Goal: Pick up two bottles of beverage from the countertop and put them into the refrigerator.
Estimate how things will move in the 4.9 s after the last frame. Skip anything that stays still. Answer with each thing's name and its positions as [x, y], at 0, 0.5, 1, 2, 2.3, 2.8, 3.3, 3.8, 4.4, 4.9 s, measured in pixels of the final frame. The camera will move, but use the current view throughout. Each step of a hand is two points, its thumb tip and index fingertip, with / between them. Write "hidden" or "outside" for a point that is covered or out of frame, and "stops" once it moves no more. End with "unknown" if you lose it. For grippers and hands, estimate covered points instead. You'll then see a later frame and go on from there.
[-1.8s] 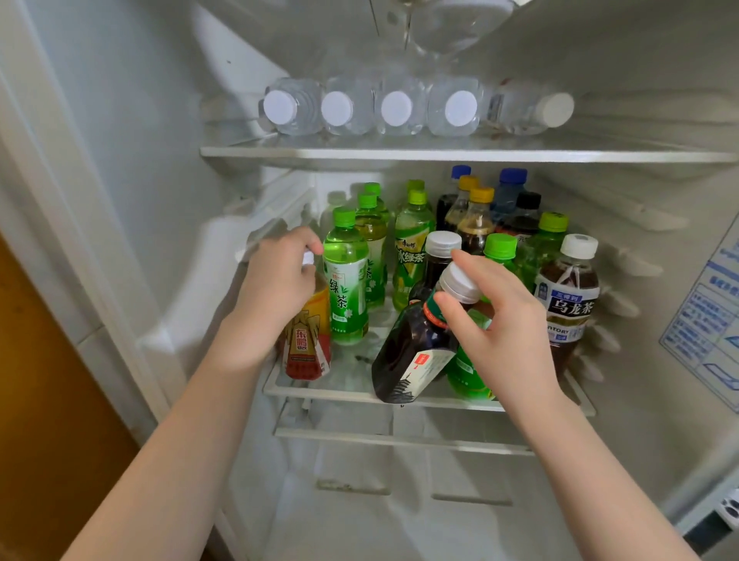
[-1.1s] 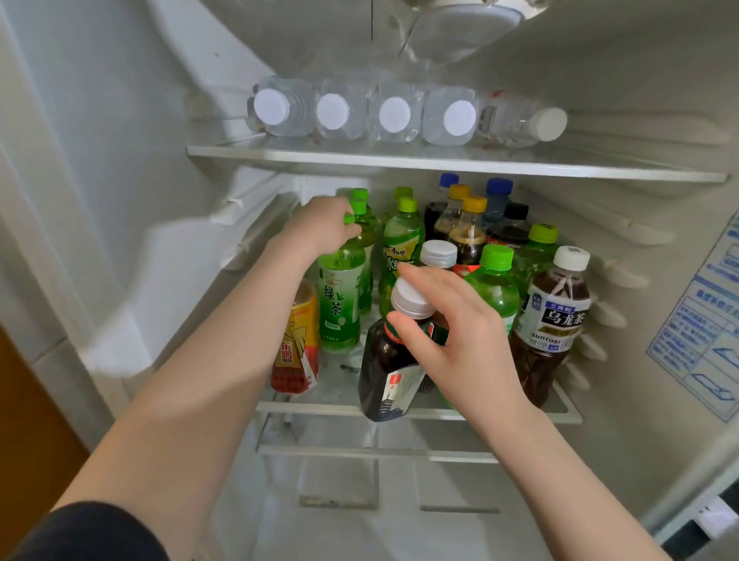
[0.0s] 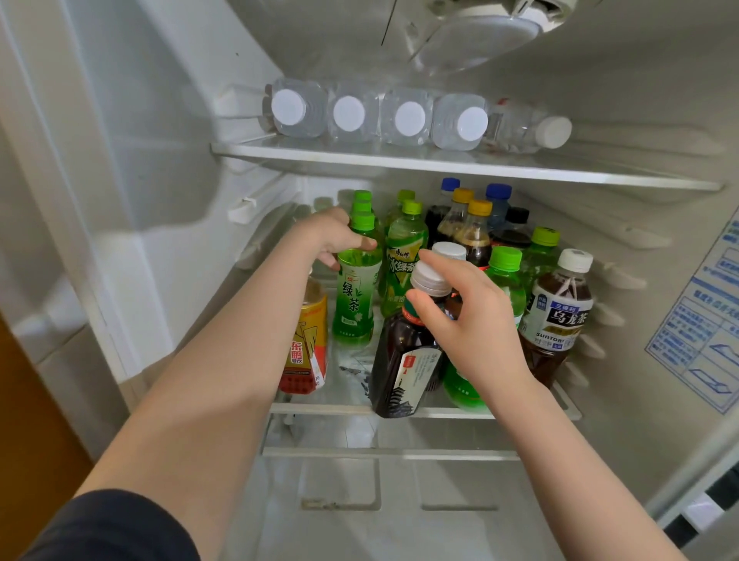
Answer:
dark tea bottle with pagoda label: [409, 347] [409, 346] [408, 346] [399, 339] [382, 335] [371, 343] [327, 358] [319, 361] stops
green tea bottle: [358, 281] [359, 282] [360, 282] [356, 246] stops
green tea bottle: [491, 318] [491, 318] [491, 318] [491, 336] [491, 333] [500, 342] [425, 339] [364, 323] stops
dark tea bottle with floral label: [448, 257] [448, 257] [448, 257] [448, 257] [448, 257] [448, 257] [448, 257] [448, 257] [434, 332] [424, 318]
left hand: [379, 246]/[363, 238] [378, 245]/[362, 242] [384, 229]/[348, 221] [408, 335]/[395, 295] [396, 329]/[383, 298] [386, 344]/[358, 304] [347, 356]/[315, 322] [337, 362]/[301, 316] [338, 358]/[299, 313] [331, 351]/[295, 313]
right hand: [412, 292]/[420, 249] [414, 291]/[422, 248] [407, 288]/[416, 246] [502, 279]/[507, 255] [484, 278]/[522, 245] [500, 293]/[513, 274] [424, 276]/[422, 257] [362, 261]/[360, 243] [438, 265]/[452, 237] [423, 274]/[431, 240]

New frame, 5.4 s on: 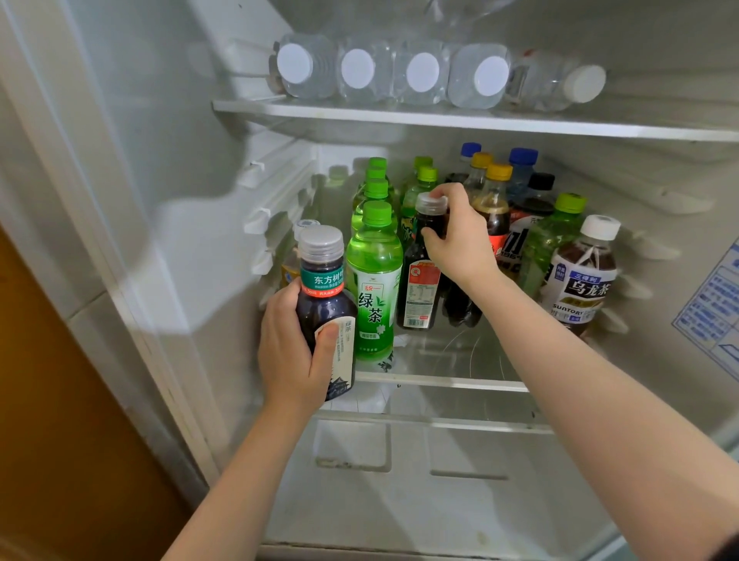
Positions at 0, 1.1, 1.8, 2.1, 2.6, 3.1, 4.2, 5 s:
dark tea bottle with pagoda label: [327, 320] [325, 320] [325, 323] [324, 324] [324, 324] [384, 341] [438, 306] [431, 288]
yellow and red energy drink bottle: [291, 263] [291, 263] [291, 263] [291, 263] [291, 263] [291, 263] [309, 290] [309, 290]
dark tea bottle with floral label: [423, 268] [437, 283] [416, 268] [416, 265] [430, 248] stops
left hand: [329, 312]/[300, 278] [327, 315]/[300, 278] [323, 318]/[299, 281] [321, 322]/[299, 281] [324, 318]/[301, 283] [396, 341]/[378, 295] [322, 327]/[290, 288] [324, 337]/[292, 309]
right hand: [427, 230]/[432, 199] [420, 215]/[465, 198] [417, 212]/[435, 199] [417, 210]/[438, 195] [426, 183]/[455, 144] [410, 262]/[397, 255] [429, 276]/[459, 243] [409, 316]/[449, 270]

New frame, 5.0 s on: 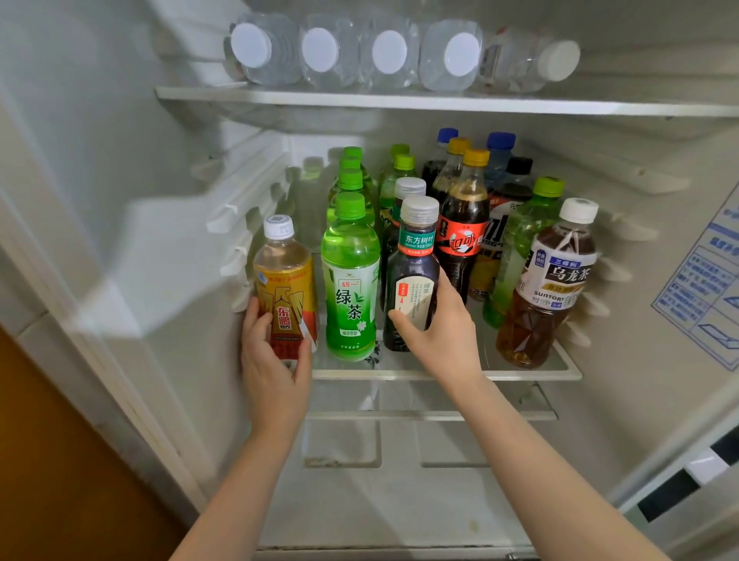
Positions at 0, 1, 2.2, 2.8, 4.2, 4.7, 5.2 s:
yellow and red energy drink bottle: [285, 289] [290, 329] [476, 298] [473, 296] [470, 285] [471, 288] [466, 277]
left hand: [304, 337]/[267, 309] [325, 361]/[253, 330] [362, 321]/[319, 274] [368, 331]/[343, 296] [368, 335]/[347, 298] [369, 346]/[324, 291] [367, 342]/[338, 297]
right hand: [391, 310]/[429, 262] [417, 335]/[431, 293] [472, 243]/[477, 243] [446, 318]/[510, 267] [451, 319]/[506, 274] [447, 337]/[491, 299] [445, 292]/[480, 251]

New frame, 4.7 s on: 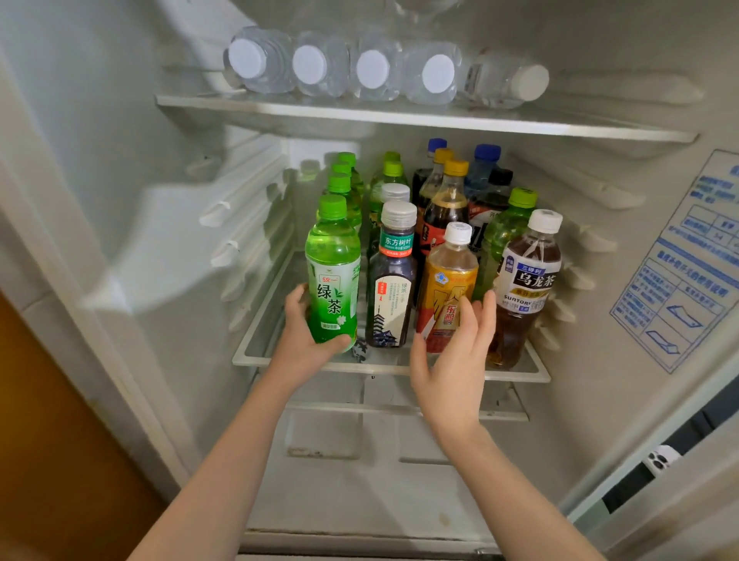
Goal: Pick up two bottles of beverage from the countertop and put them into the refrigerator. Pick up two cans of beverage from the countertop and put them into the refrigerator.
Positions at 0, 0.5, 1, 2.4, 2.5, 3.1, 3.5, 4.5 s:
left hand: [350, 341]/[311, 287] [349, 337]/[324, 293] [351, 309]/[316, 246] [340, 341]/[304, 287] [326, 336]/[285, 293] [357, 470]/[349, 440] outside unknown
right hand: [422, 335]/[464, 301] [420, 292]/[453, 255] [425, 268]/[454, 231] [481, 331]/[526, 301] [481, 330]/[525, 299] [498, 472]/[529, 431] outside unknown

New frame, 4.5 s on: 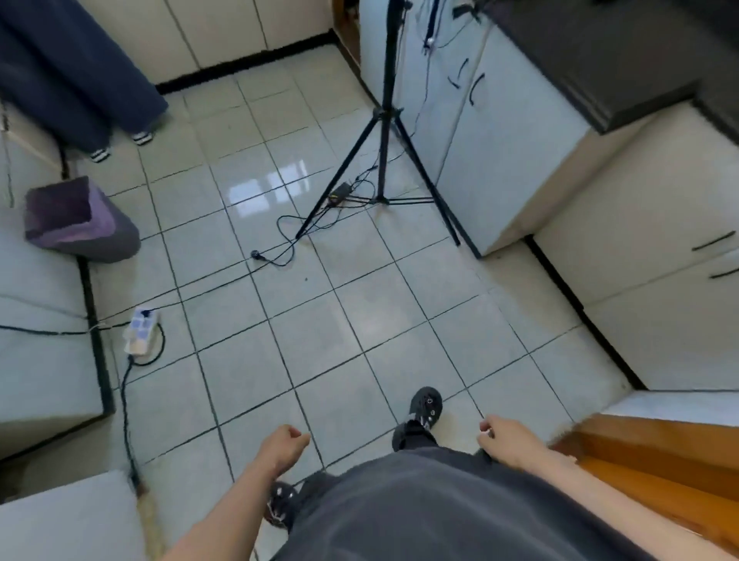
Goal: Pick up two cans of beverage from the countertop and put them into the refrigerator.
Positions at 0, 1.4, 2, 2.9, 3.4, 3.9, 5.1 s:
red cola can: hidden outside outside outside [569, 95] [351, 350] hidden
red cola can: hidden outside outside outside [613, 62] [352, 233] hidden
left hand: [306, 438]/[299, 451] outside outside outside [548, 105]/[522, 64] [329, 337]/[276, 355] unknown
right hand: [479, 435]/[479, 428] outside outside outside [602, 57]/[611, 24] [337, 237]/[319, 197] unknown

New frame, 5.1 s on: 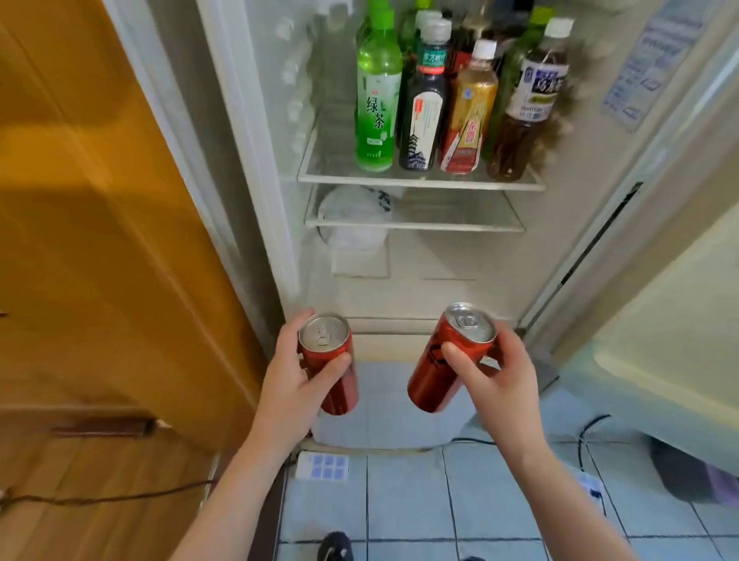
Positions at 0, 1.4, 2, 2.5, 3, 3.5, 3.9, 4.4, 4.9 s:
red cola can: [330, 364] [338, 82] [362, 19] [362, 19] [362, 19] [362, 19] [362, 19] hidden hidden
red cola can: [449, 359] [443, 120] [416, 125] [368, 107] [331, 115] [330, 104] [337, 93] hidden hidden
left hand: [349, 357]/[318, 308] [340, 77]/[305, 64] [406, 146]/[395, 123] [382, 138]/[352, 95] [341, 141]/[306, 105] [343, 131]/[306, 102] [361, 150]/[347, 130] [466, 355]/[473, 350] outside
right hand: [442, 349]/[465, 318] [450, 97]/[456, 88] [428, 92]/[421, 107] [459, 82]/[447, 85] [473, 124]/[454, 123] [477, 141]/[460, 140] [495, 168]/[481, 164] [539, 421]/[531, 417] outside

